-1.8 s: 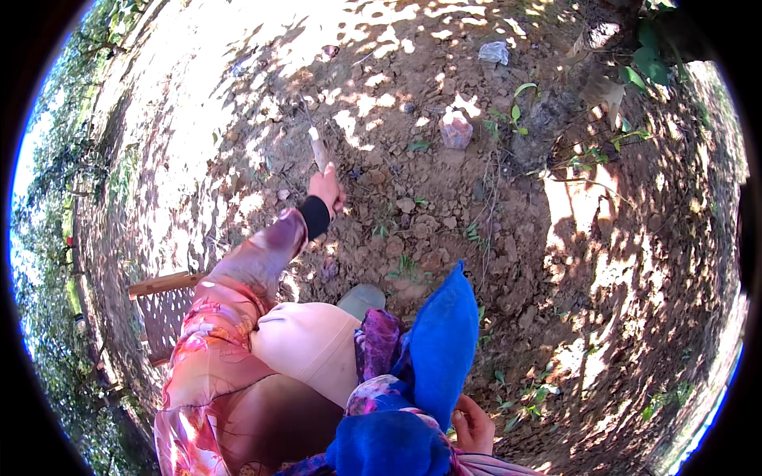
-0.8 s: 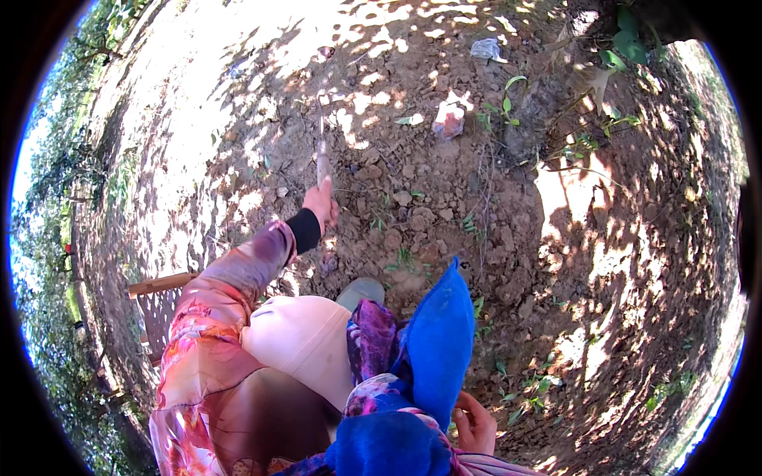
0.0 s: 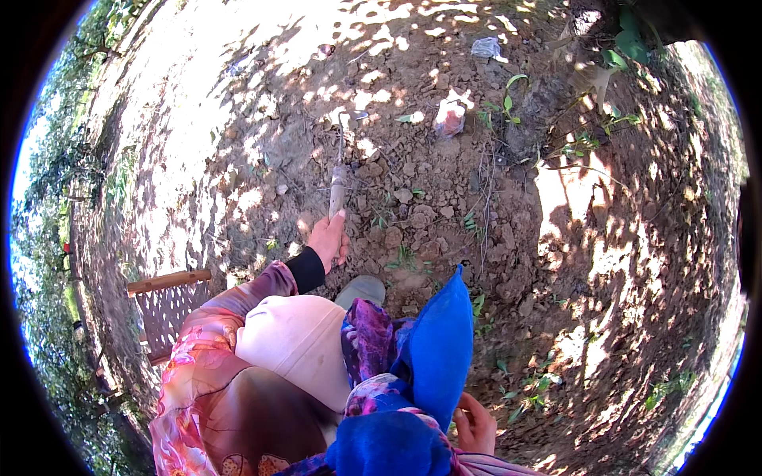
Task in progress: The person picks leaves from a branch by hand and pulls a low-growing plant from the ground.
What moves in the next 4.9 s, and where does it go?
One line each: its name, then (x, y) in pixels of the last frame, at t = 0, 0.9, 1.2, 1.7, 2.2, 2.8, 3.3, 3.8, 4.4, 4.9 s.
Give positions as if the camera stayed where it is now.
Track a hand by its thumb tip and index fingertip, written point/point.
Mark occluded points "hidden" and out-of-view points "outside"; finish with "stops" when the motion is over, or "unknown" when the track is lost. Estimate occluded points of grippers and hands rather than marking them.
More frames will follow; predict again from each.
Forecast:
small hand hoe with wooden handle: (339, 174) (293, 122) (303, 152) (319, 191) (284, 174) (304, 155) (316, 155) (289, 89) (277, 159) (273, 93)
left hand: (341, 210)/(341, 226) (297, 144)/(305, 159) (306, 183)/(310, 199) (323, 226)/(330, 242) (299, 196)/(308, 211) (314, 185)/(323, 202) (324, 187)/(331, 203) (289, 105)/(288, 122) (286, 192)/(287, 203) (272, 110)/(270, 128)

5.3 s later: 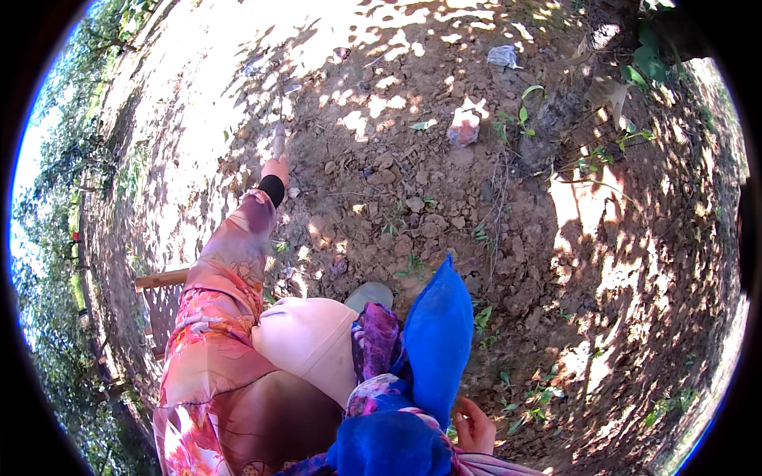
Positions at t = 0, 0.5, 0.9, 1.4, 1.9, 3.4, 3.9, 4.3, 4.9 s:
small hand hoe with wooden handle: (280, 126) (300, 210) (339, 202) (445, 273) (489, 341) (567, 474) (545, 461) (538, 465) (547, 458)
left hand: (283, 155)/(277, 167) (305, 253)/(298, 263) (314, 254)/(304, 252) (414, 268)/(425, 233) (479, 337)/(492, 312) (448, 191)/(434, 171) (245, 274)/(238, 253) (202, 205)/(194, 182) (279, 222)/(272, 214)
right hand: (459, 416)/(465, 401) (457, 436)/(466, 418) outside/(488, 466) outside outside (540, 475)/(532, 466) (528, 471)/(513, 472) outside outside

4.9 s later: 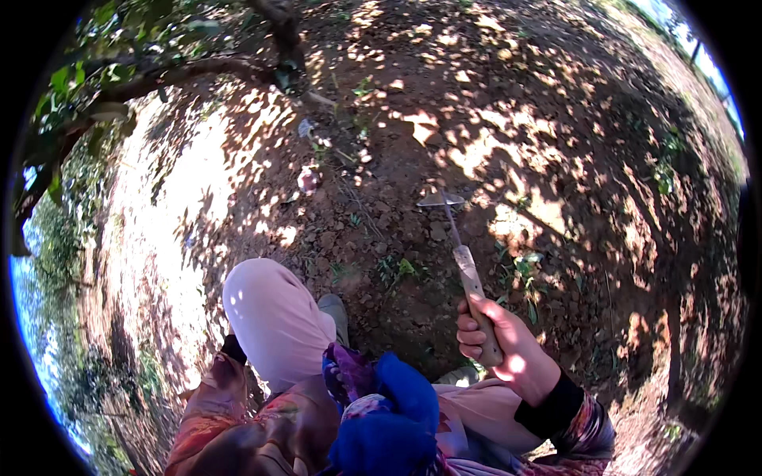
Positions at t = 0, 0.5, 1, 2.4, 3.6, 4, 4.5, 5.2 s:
small hand hoe with wooden handle: (463, 257) (573, 274) (582, 262) (574, 276) (572, 265) (555, 334) (575, 336) (523, 247)
left hand: (247, 304)/(243, 308) (250, 257)/(257, 257) (257, 244)/(261, 241) (295, 238)/(301, 234) (309, 230)/(311, 228) (303, 230)/(304, 228) (303, 218)/(309, 219) (272, 380)/(260, 382)
right hand: (478, 297)/(467, 311) (554, 305)/(557, 304) (570, 278)/(564, 281) (564, 303)/(577, 293) (562, 290)/(575, 278) (538, 366)/(555, 355) (565, 362)/(576, 352) (540, 287)/(542, 268)

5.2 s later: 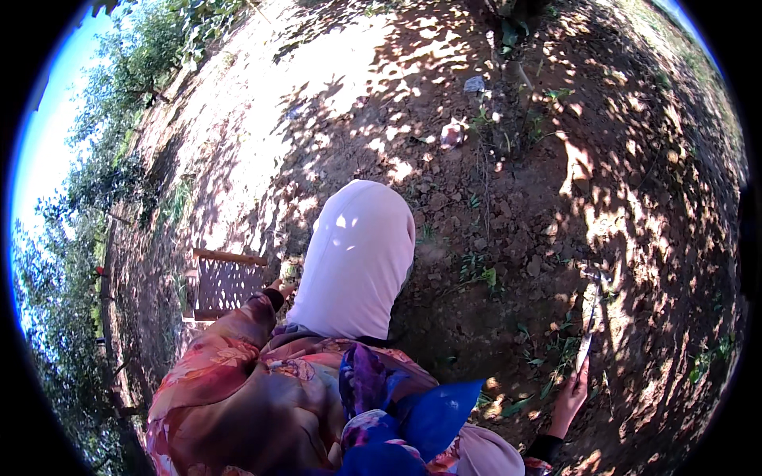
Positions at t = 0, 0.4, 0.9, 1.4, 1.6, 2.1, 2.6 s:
small hand hoe with wooden handle: (587, 333) (579, 301) (573, 314) (567, 331) (574, 320) (590, 341) (550, 444)
wooden folding stool with woven seat: (226, 286) (226, 286) (249, 284) (282, 252) (300, 235) (365, 180) (523, 283)
left hand: (296, 287)/(283, 282) (286, 245)/(273, 222) (267, 276)/(254, 266) (340, 227)/(329, 219) (299, 202)/(287, 195) (323, 148)/(310, 137) (535, 198)/(512, 187)
right hand: (574, 375)/(586, 361) (583, 346)/(591, 324) (570, 356)/(581, 335) (557, 370)/(570, 354) (563, 356)/(575, 340) (572, 375)/(585, 364) (520, 448)/(510, 451)

